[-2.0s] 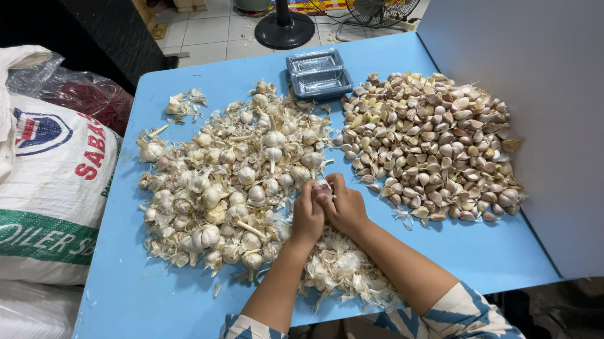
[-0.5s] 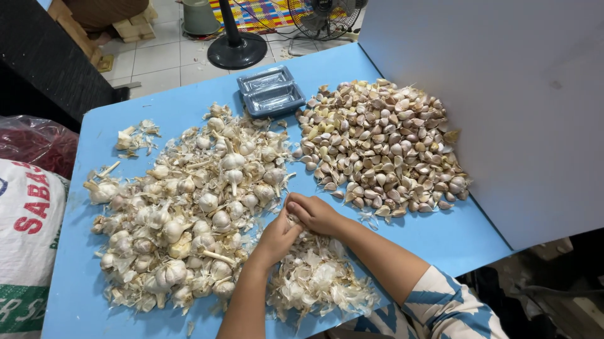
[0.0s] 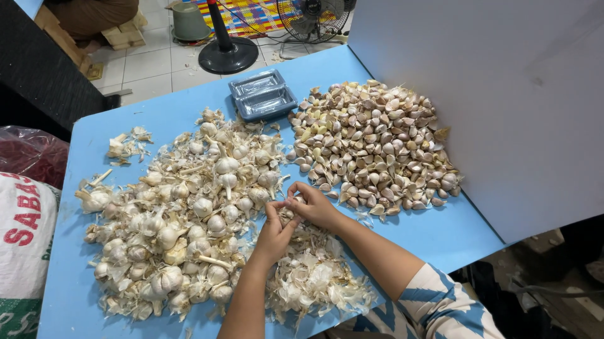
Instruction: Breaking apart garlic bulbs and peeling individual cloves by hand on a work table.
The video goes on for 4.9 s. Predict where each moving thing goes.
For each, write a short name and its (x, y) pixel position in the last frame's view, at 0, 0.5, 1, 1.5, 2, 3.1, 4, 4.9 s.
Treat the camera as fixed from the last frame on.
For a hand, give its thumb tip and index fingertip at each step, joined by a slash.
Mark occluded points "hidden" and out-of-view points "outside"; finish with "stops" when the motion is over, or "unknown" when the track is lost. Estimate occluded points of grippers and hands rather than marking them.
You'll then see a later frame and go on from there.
small garlic clove cluster: (291, 207) (276, 212) (284, 203) (279, 205) (282, 203) (284, 208) (282, 207) (279, 208)
left hand: (297, 220)/(285, 210) (285, 210)/(284, 205) (288, 210)/(278, 199) (279, 207)/(276, 206) (279, 208)/(273, 197) (290, 215)/(285, 199) (290, 211)/(283, 199) (286, 213)/(277, 205)
right hand: (285, 198)/(288, 196) (295, 188)/(288, 196) (287, 195)/(272, 189) (285, 205)/(279, 193) (291, 199)/(280, 193) (283, 208)/(279, 202) (286, 200)/(284, 198) (287, 203)/(282, 199)

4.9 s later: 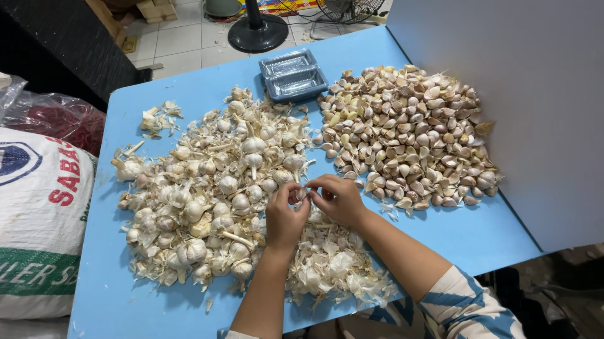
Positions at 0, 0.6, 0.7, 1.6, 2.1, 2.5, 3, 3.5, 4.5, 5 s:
left hand: (309, 199)/(301, 190) (311, 192)/(305, 181) (310, 191)/(305, 181) (313, 198)/(315, 191) (312, 202)/(311, 188) (310, 201)/(307, 191) (311, 200)/(311, 189) (308, 200)/(308, 191) (301, 195)/(297, 183) (305, 196)/(304, 186)
right hand: (311, 189)/(307, 184) (312, 185)/(311, 183) (311, 187)/(311, 184) (314, 191)/(318, 193) (313, 188)/(311, 192) (311, 192)/(310, 194) (322, 184)/(316, 184) (311, 192)/(311, 192) (316, 190)/(308, 192) (314, 190)/(308, 189)

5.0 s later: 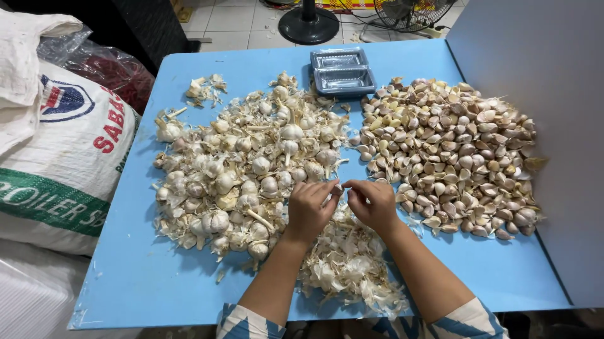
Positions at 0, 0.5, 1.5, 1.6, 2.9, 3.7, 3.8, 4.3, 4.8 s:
left hand: (339, 193)/(340, 183) (344, 193)/(342, 182) (338, 201)/(342, 187) (338, 202)/(343, 188) (336, 187)/(343, 182) (341, 192)/(344, 178) (341, 192)/(344, 178) (342, 193)/(346, 180) (329, 185)/(335, 173)

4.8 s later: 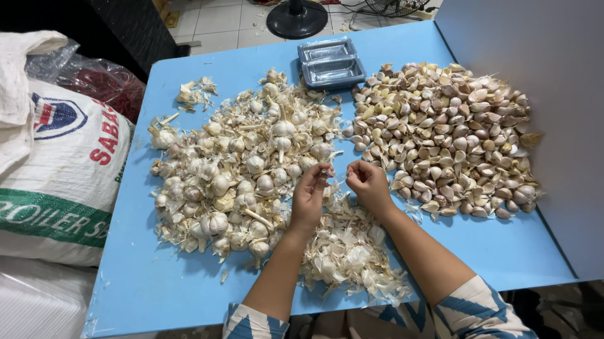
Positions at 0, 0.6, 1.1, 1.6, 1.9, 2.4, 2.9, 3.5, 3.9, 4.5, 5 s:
small garlic clove cluster: (327, 172) (337, 177) (337, 179) (338, 178) (331, 178) (334, 179) (336, 182) (337, 178) (332, 178) (337, 180) (327, 176)
left hand: (323, 178)/(328, 166) (334, 183)/(337, 170) (334, 188)/(340, 172) (337, 186)/(341, 175) (327, 180)/(335, 172) (329, 183)/(332, 164) (335, 188)/(340, 171) (339, 188)/(335, 169) (338, 185)/(334, 170) (335, 185)/(339, 175) (331, 182)/(325, 168)
right hand: (350, 175)/(346, 175) (341, 176)/(337, 174) (345, 179)/(342, 179) (349, 175)/(346, 176) (361, 169)/(357, 170) (339, 180)/(334, 176) (344, 179)/(340, 179) (342, 182)/(338, 184) (355, 176)/(342, 168) (343, 179)/(339, 180) (334, 183)/(330, 173)

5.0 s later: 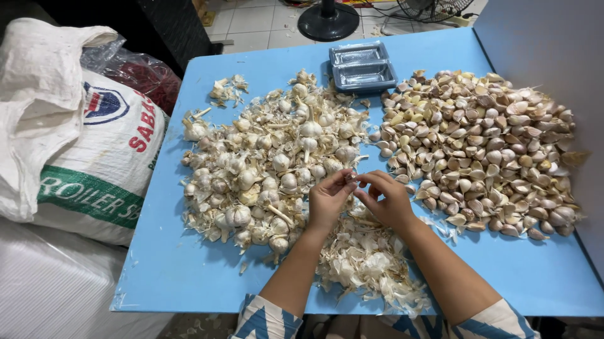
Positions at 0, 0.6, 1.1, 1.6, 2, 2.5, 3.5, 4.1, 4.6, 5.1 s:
small garlic clove cluster: (352, 179) (351, 179) (363, 187) (478, 129) hidden hidden hidden hidden hidden hidden
white papery garlic bulb: hidden hidden hidden hidden (353, 201) (357, 187) (361, 182) (359, 192) (356, 195) (356, 188)
left hand: (355, 186)/(351, 171) (346, 180)/(348, 169) (373, 195)/(376, 186) (374, 206)/(367, 187) (369, 212)/(356, 179) (365, 202)/(356, 186) (358, 188)/(356, 169) (362, 200)/(359, 195) (359, 201)/(350, 199) (349, 192)/(348, 184)
right hand: (359, 186)/(355, 177) (359, 182)/(357, 185) (361, 189)/(352, 177) (473, 130)/(476, 128) (406, 159)/(397, 153) (355, 200)/(364, 195) (371, 184)/(357, 167) (363, 186)/(357, 185) (366, 184)/(356, 194) (376, 179)/(362, 178)

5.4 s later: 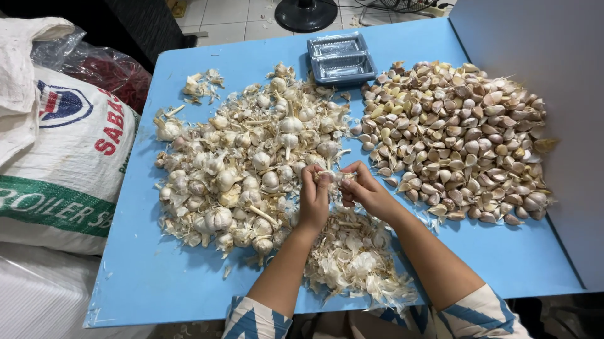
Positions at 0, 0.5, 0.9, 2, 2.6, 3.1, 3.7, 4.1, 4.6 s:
white papery garlic bulb: (335, 179) (351, 179) (338, 187) (334, 184) (336, 188) (334, 189) (338, 191) (338, 189) (336, 181)
left hand: (322, 175)/(323, 173) (341, 183)/(337, 185) (336, 180)/(336, 192) (339, 186)/(337, 179) (345, 184)/(346, 184) (344, 186)/(346, 188) (342, 187)/(342, 188) (336, 184)/(337, 185) (332, 180)/(334, 180)

